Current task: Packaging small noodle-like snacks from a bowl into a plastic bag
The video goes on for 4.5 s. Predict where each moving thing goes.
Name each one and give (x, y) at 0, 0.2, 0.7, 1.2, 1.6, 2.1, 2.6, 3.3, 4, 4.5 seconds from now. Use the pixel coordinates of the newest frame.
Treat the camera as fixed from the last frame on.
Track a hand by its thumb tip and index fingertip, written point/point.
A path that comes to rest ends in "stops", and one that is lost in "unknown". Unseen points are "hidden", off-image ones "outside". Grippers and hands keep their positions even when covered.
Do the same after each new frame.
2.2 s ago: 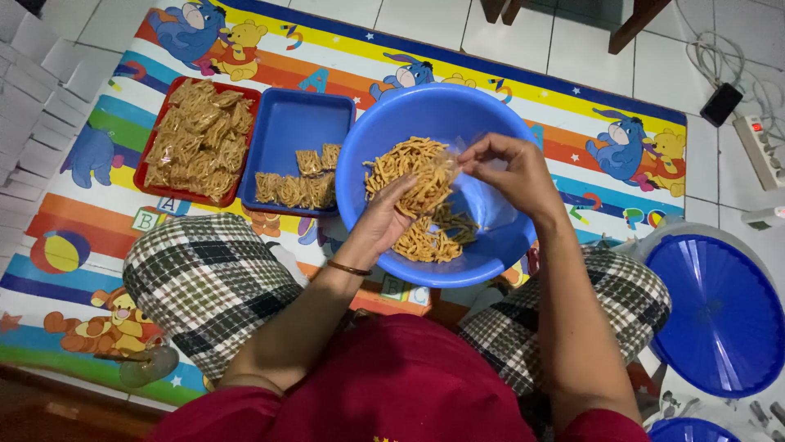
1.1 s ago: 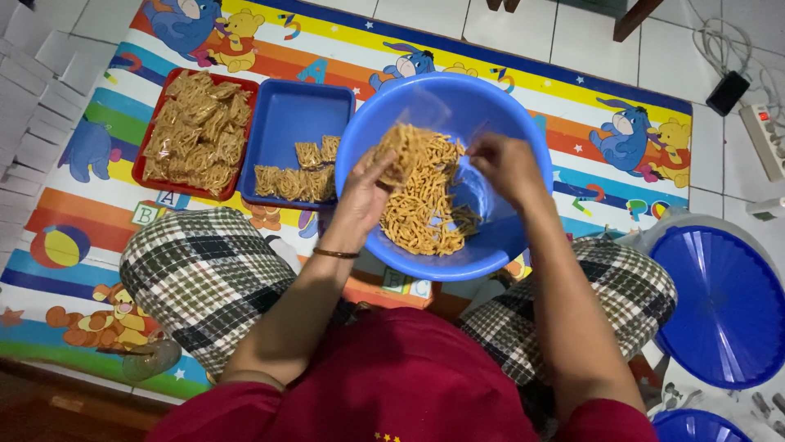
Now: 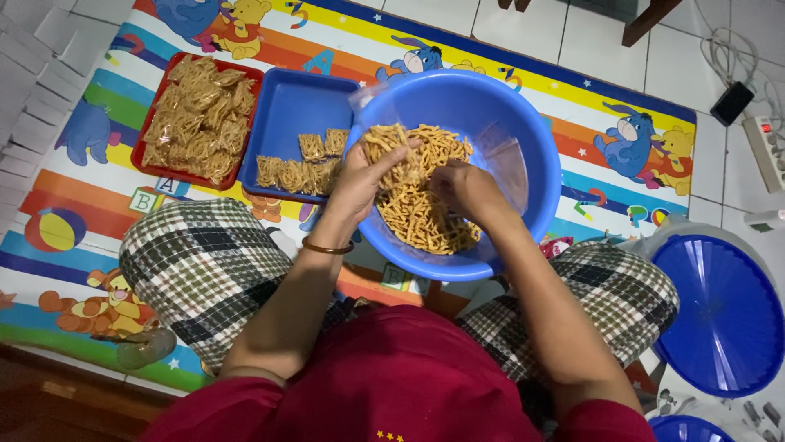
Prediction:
clear plastic bag of snack sticks: (385, 144) (389, 149) (390, 157) (402, 158) (382, 146) (394, 145) (386, 125) (429, 168) (439, 179) (435, 181)
snack stick: hidden hidden hidden (484, 152) hidden hidden hidden (487, 112) (456, 151) (448, 162)
left hand: (410, 148)/(398, 135) (411, 155)/(397, 139) (411, 160)/(398, 142) (410, 160)/(402, 133) (393, 142)/(391, 127) (394, 145)/(395, 124) (398, 144)/(389, 123) (415, 146)/(430, 141) (443, 139)/(446, 151) (425, 157)/(451, 152)
right hand: (441, 192)/(434, 186) (420, 211)/(416, 204) (455, 174)/(457, 167) (490, 154)/(481, 145) (432, 155)/(422, 157) (436, 156)/(435, 152) (424, 175)/(421, 169) (495, 98)/(488, 81) (468, 143)/(464, 131) (457, 170)/(447, 153)

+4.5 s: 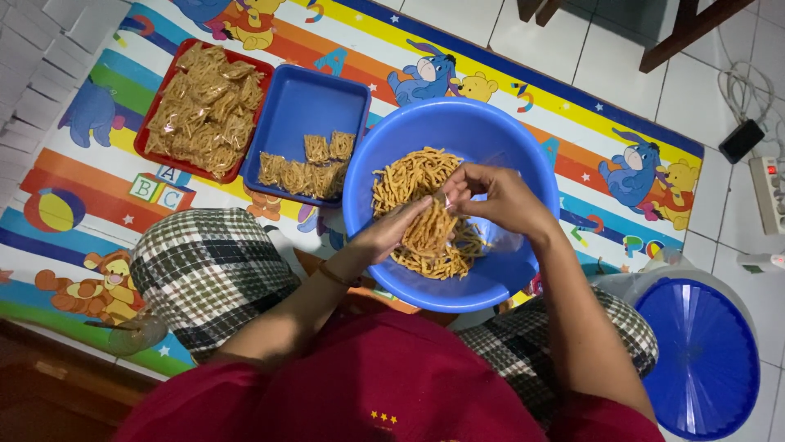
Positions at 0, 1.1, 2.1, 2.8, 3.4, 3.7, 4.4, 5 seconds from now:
clear plastic bag of snack sticks: (432, 223) (420, 175) (411, 189) (372, 149) (388, 165) (408, 177) (422, 190) (428, 193)
snack stick: hidden hidden hidden hidden hidden (486, 162) (453, 174) (454, 172)
left hand: (424, 201)/(450, 194) (417, 191)/(402, 159) (420, 198)/(422, 168) (372, 154)/(370, 134) (387, 167)/(388, 141) (407, 184)/(407, 156) (423, 198)/(424, 170) (429, 206)/(432, 180)
right hand: (454, 211)/(447, 194) (490, 154)/(456, 151) (443, 181)/(414, 176) (428, 182)/(432, 179) (414, 178)/(413, 173) (504, 163)/(493, 149) (462, 177)/(471, 160) (456, 174)/(471, 161)

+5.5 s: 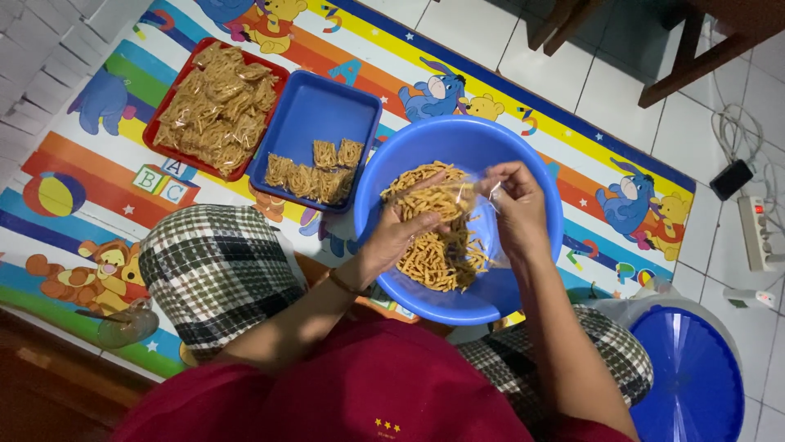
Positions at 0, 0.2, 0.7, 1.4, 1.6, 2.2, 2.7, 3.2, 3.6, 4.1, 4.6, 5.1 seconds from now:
clear plastic bag of snack sticks: (437, 201) (433, 201) (433, 204) (438, 221) (447, 234) (412, 183) (404, 179) (404, 182) (406, 182) (401, 178) (416, 190) (440, 220)
snack stick: (468, 185) (468, 185) (445, 193) hidden hidden hidden hidden hidden hidden hidden hidden hidden
left hand: (439, 213)/(441, 172) (437, 213)/(439, 176) (440, 217)/(443, 181) (403, 185)/(453, 196) (444, 251)/(455, 235) (415, 177)/(418, 163) (410, 184)/(410, 168) (401, 172)/(405, 166) (376, 152)/(408, 156) (372, 153)/(403, 154) (424, 209)/(419, 181) (439, 239)/(437, 215)
right hand: (478, 183)/(492, 170) (486, 182)/(499, 169) (457, 193)/(467, 178) (469, 195)/(463, 162) (456, 207)/(449, 176) (487, 192)/(489, 184) (456, 239)/(453, 232) (415, 239)/(411, 224) (444, 224)/(448, 215) (419, 221)/(419, 214) (471, 192)/(468, 184) (518, 181)/(514, 166)

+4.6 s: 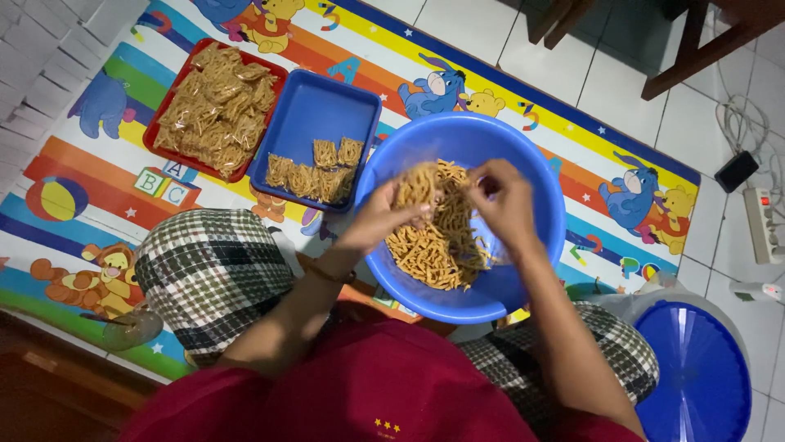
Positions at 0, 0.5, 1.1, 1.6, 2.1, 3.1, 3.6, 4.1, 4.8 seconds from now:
clear plastic bag of snack sticks: (416, 187) (441, 216) (425, 194) (399, 204) (412, 214) (445, 232) (448, 233) (447, 236) (438, 235)
snack stick: hidden (513, 172) hidden hidden hidden (459, 205) (460, 211) (461, 217) hidden
left hand: (425, 206)/(419, 178) (440, 235)/(438, 212) (424, 208)/(422, 180) (378, 166)/(436, 178) (402, 173)/(430, 187) (447, 266)/(448, 237) (451, 257)/(458, 241) (452, 258)/(459, 243) (449, 247)/(455, 229)
right hand: (472, 188)/(468, 180) (519, 176)/(514, 161) (505, 207)/(502, 201) (482, 219)/(480, 220) (476, 216)/(484, 211) (469, 204)/(472, 197) (484, 211)/(482, 211) (476, 217)/(472, 206) (462, 229)/(458, 220)

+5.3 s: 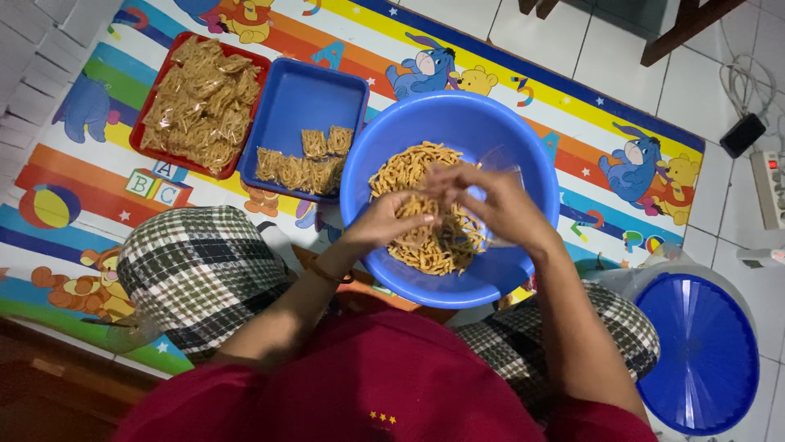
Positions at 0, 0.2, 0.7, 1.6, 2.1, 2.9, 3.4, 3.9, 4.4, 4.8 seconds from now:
clear plastic bag of snack sticks: (417, 214) (414, 197) (418, 198) (424, 214) (430, 219) (430, 215) (430, 221) (426, 225) (422, 219) (422, 218)
curved snack stick: hidden hidden (471, 169) (426, 193) (436, 195) hidden hidden hidden hidden hidden
left hand: (421, 223)/(424, 206) (418, 207)/(420, 189) (421, 212)/(423, 195) (437, 228)/(441, 208) (440, 234)/(446, 216) (441, 242)/(447, 212) (433, 242)/(437, 212) (437, 245)/(446, 216) (438, 237)/(443, 200) (438, 238)/(444, 197)
right hand: (448, 196)/(431, 188) (476, 207)/(467, 198) (488, 174)/(484, 166) (439, 196)/(440, 184) (443, 203)/(444, 193) (471, 176)/(466, 154) (450, 191)/(446, 187) (421, 210)/(430, 192) (439, 206)/(428, 182) (443, 214)/(423, 183)

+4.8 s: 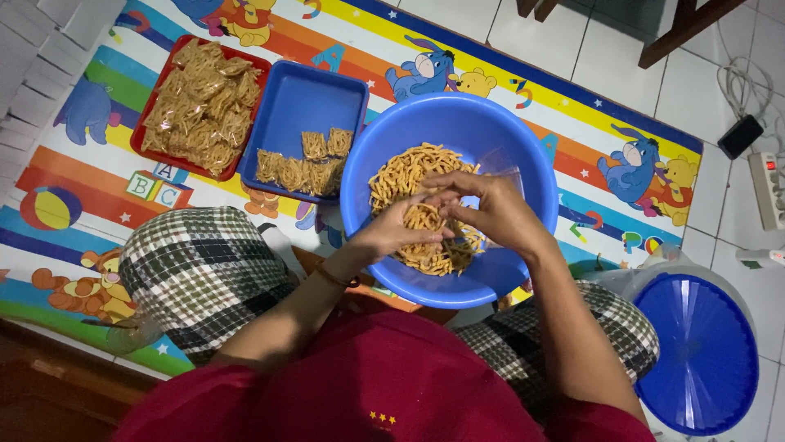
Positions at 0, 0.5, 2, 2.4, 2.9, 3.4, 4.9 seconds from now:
clear plastic bag of snack sticks: (423, 219) (421, 218) (426, 208) (433, 221) (391, 172) (378, 164) (388, 177)
snack stick: hidden hidden (474, 166) (451, 198) hidden hidden hidden
left hand: (440, 239)/(445, 198) (430, 239)/(428, 201) (425, 242)/(433, 193) (425, 252)/(437, 211) (406, 199)/(394, 153) (401, 191)/(387, 147) (402, 196)/(398, 160)
right hand: (444, 214)/(425, 184) (441, 209)/(426, 182) (485, 166)/(488, 154) (462, 189)/(465, 186) (479, 223)/(476, 221) (444, 215)/(441, 208) (439, 172)/(444, 163)

